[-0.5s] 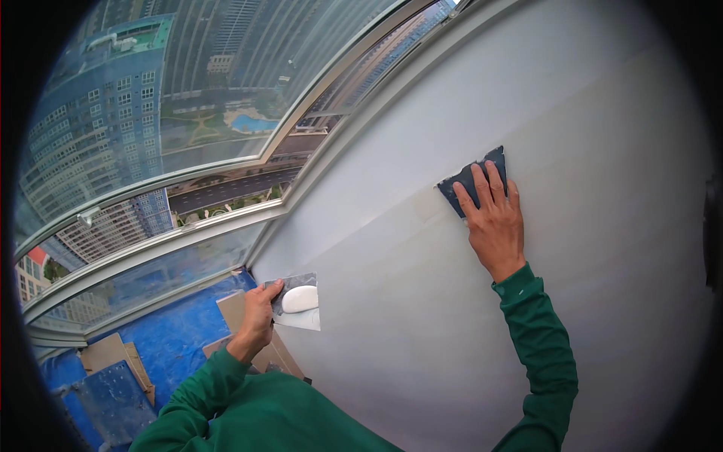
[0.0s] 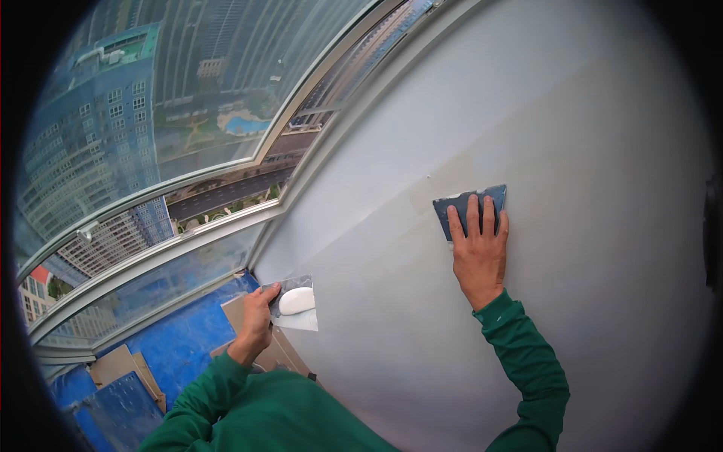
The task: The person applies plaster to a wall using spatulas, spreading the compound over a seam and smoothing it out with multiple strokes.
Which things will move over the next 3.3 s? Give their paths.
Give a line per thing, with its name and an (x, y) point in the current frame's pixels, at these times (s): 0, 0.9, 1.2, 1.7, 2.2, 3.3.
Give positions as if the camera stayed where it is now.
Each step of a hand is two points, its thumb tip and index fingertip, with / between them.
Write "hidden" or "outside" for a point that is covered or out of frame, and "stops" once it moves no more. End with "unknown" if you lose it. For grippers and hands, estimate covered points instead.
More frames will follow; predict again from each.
dark blue plastering spatula: (471, 212) (392, 243) (369, 261) (413, 292) (411, 320) (491, 237)
steel spatula with a blob of white plaster: (293, 303) (281, 293) (277, 289) (352, 279) (369, 278) (317, 281)
right hand: (461, 237)/(457, 208) (380, 252)/(390, 230) (356, 271)/(367, 252) (418, 303)/(413, 289) (408, 339)/(411, 316) (479, 257)/(480, 228)

